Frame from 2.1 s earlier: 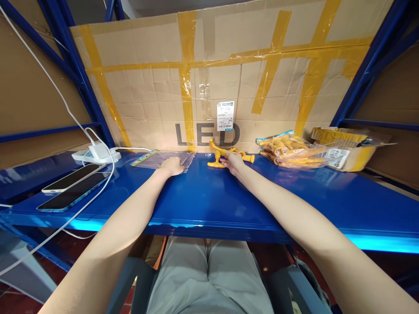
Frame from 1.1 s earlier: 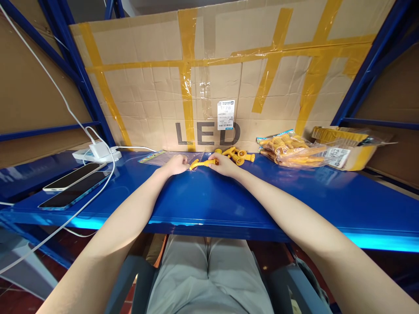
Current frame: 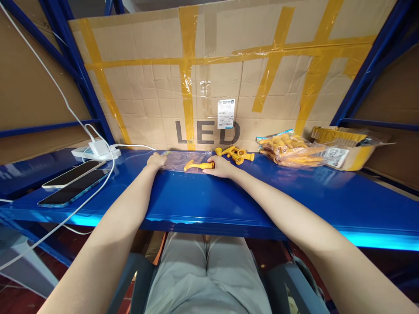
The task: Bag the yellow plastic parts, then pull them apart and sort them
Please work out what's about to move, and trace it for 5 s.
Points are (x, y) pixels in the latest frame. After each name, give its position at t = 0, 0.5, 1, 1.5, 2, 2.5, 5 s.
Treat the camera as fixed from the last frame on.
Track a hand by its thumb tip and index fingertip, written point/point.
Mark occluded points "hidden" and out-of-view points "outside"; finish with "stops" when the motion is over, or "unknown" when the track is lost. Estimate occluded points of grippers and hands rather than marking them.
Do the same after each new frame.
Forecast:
clear plastic bag: (180, 161) (190, 164) (196, 165) (197, 166) (196, 166) (195, 165) hidden
yellow plastic part: (200, 166) (197, 165) (195, 165) (187, 167) (187, 168) (186, 167) hidden
yellow plastic part: (223, 154) (223, 154) (223, 154) (223, 154) (223, 154) (223, 154) (213, 163)
left hand: (165, 155)/(158, 156) (178, 151)/(179, 155) (184, 150)/(186, 156) (176, 149)/(178, 152) (176, 149)/(178, 153) (181, 157)/(179, 158) unknown
right hand: (204, 171)/(205, 165) (202, 168)/(204, 168) (197, 170)/(195, 165) (195, 173)/(195, 171) (198, 173)/(194, 170) (195, 170)/(193, 168) (220, 164)/(211, 162)

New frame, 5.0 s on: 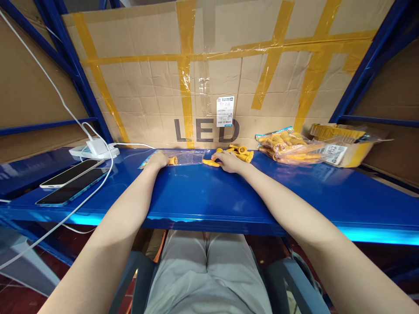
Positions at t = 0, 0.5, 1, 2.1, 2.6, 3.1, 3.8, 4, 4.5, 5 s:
clear plastic bag: hidden hidden (181, 159) (194, 163) (195, 164) (198, 164) stops
yellow plastic part: hidden hidden (174, 162) (189, 166) (189, 167) (190, 168) (194, 169) stops
yellow plastic part: (213, 161) (215, 164) (208, 158) (208, 161) (214, 163) (203, 160) (201, 158) stops
right hand: (219, 162)/(211, 160) (220, 160)/(215, 161) (216, 156)/(209, 158) (211, 163)/(211, 166) (220, 170)/(225, 168) (209, 164)/(209, 161) (208, 162)/(207, 158) (208, 162)/(210, 157) (202, 167)/(204, 167) (200, 172)/(197, 168)

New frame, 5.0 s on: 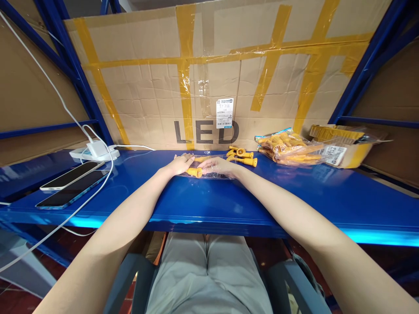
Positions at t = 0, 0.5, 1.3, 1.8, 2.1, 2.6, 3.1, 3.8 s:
yellow plastic part: (193, 172) (192, 173) (191, 174) (189, 173) (182, 170) stops
yellow plastic part: (200, 160) (200, 160) (200, 161) (197, 160) (189, 158) stops
yellow plastic part: (245, 160) (245, 160) (245, 160) (245, 160) (243, 158) (229, 156) (220, 151) (208, 165)
left hand: (194, 156)/(194, 156) (197, 158)/(197, 157) (197, 163)/(196, 158) (194, 162)/(193, 158) (187, 160)/(188, 157) stops
right hand: (200, 174)/(197, 169) (200, 174)/(195, 169) (210, 168)/(202, 167) (210, 167)/(202, 165) (229, 157)/(225, 156) (232, 160)/(229, 154) (222, 144)/(226, 131) (219, 162)/(218, 156)

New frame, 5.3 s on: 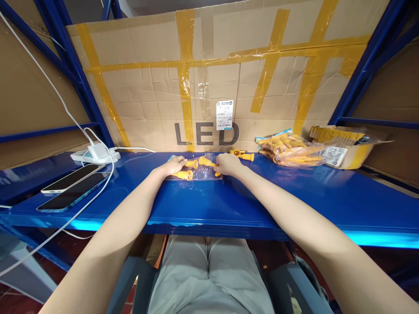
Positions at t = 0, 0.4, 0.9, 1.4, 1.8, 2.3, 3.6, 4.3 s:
yellow plastic part: (209, 163) (205, 163) (202, 163) (198, 164) (198, 163) (197, 163) (200, 163) (200, 163)
yellow plastic part: (237, 154) (237, 154) (237, 154) (237, 154) (237, 154) (237, 154) (231, 155) (227, 154)
left hand: (186, 159)/(187, 164) (190, 160)/(190, 164) (184, 155)/(182, 159) (184, 154)/(181, 159) (186, 155)/(185, 158) (192, 156)/(190, 156) (189, 158)/(188, 155) (189, 158)/(187, 155)
right hand: (216, 167)/(216, 164) (214, 165)/(213, 162) (212, 165)/(211, 165) (206, 171)/(202, 164) (203, 170)/(198, 163) (202, 171)/(194, 172) (233, 150)/(232, 143) (232, 155)/(231, 148)

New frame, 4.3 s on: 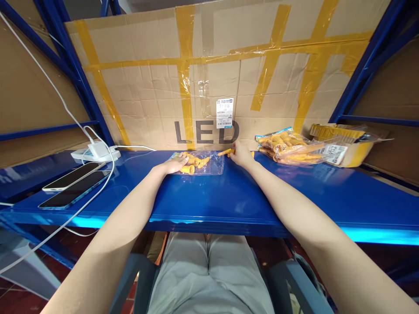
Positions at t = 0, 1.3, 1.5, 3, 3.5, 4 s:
yellow plastic part: (227, 152) (227, 162) (218, 166) (202, 167) (200, 168) (198, 164)
right hand: (232, 153)/(231, 147) (231, 166)/(227, 164) (222, 172)/(219, 168) (206, 166)/(202, 162) (210, 169)/(209, 164) (208, 165)/(205, 162)

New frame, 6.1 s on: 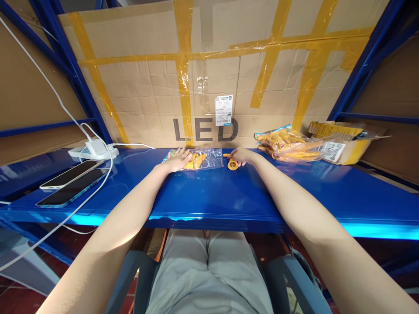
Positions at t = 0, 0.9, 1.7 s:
yellow plastic part: hidden (229, 153) (207, 159)
left hand: (191, 153)/(189, 150) (192, 153)/(189, 150) (183, 146)/(183, 148)

